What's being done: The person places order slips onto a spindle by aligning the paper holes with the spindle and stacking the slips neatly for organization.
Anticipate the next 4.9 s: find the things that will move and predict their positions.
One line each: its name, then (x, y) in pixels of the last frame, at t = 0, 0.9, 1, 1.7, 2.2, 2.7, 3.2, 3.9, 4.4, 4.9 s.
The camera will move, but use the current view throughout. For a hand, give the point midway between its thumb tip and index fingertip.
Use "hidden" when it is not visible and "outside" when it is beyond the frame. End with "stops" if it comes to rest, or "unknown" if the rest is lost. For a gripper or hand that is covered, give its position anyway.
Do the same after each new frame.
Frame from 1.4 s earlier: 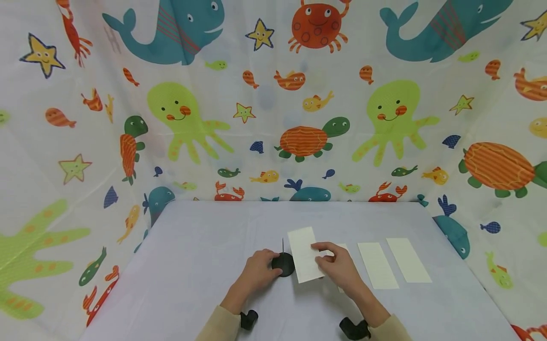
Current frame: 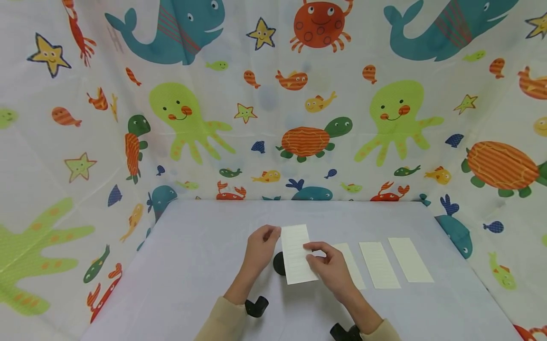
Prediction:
white lined paper slip: (298, 254) (294, 251) (294, 250) (295, 256) (296, 267) (295, 275) (295, 280) stops
left hand: (276, 230) (277, 228) (277, 228) (279, 235) (278, 246) (279, 252) (278, 258) (276, 257) (279, 264) (280, 265)
right hand: (301, 253) (295, 250) (295, 249) (295, 259) (297, 270) (297, 280) (298, 288) (296, 284) (296, 286) (302, 289)

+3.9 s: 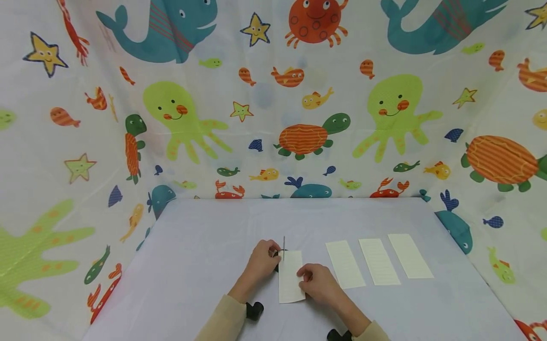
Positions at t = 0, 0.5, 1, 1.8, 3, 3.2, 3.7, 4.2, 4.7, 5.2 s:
white lined paper slip: (291, 277) (292, 284) (296, 298) stops
right hand: (295, 283) (295, 285) (301, 288) (330, 269) (343, 266) (343, 267) (342, 269) (342, 265) (342, 265) (339, 261)

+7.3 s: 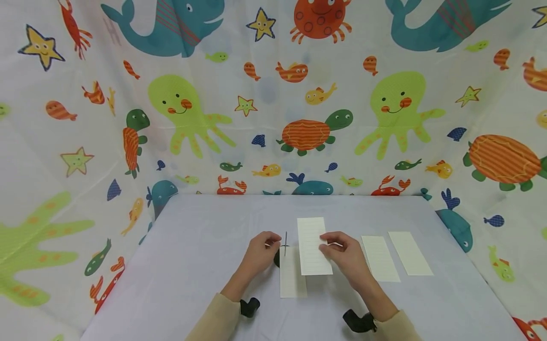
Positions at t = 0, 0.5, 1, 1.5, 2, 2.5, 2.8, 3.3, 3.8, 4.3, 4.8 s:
white lined paper slip: (315, 246) (305, 246) (298, 249) (296, 251) (295, 248) (295, 249) (295, 249) (294, 248) (294, 256) (294, 263) (294, 267)
left hand: (276, 242) (278, 229) (278, 225) (280, 226) (279, 226) (279, 227) (279, 227) (279, 226) (278, 235) (276, 240) (277, 245)
right hand: (316, 243) (307, 243) (300, 246) (298, 248) (297, 247) (297, 248) (296, 248) (295, 248) (294, 255) (295, 262) (296, 268)

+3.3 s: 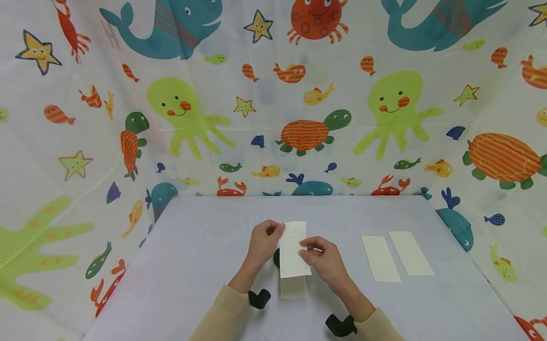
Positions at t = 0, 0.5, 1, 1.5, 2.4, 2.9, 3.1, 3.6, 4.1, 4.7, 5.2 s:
white lined paper slip: (294, 249) (294, 256) (294, 264) (294, 267) (294, 271) (295, 274) stops
left hand: (279, 227) (278, 236) (276, 241) (277, 246) (276, 250) (280, 259) stops
right hand: (295, 249) (294, 256) (295, 263) (296, 269) (297, 275) (299, 278) (300, 282) (306, 281) (326, 277) (350, 268) (365, 261)

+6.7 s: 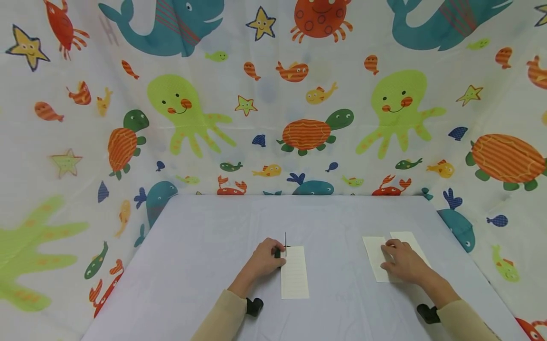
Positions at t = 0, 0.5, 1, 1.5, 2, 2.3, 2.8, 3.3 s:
white lined paper slip: (377, 259) (372, 255) (370, 253) (365, 253) (359, 252) (356, 251) (350, 249) (345, 248)
right hand: (379, 259) (376, 259) (376, 255) (371, 255) (365, 256) (362, 255) (354, 253) (350, 250)

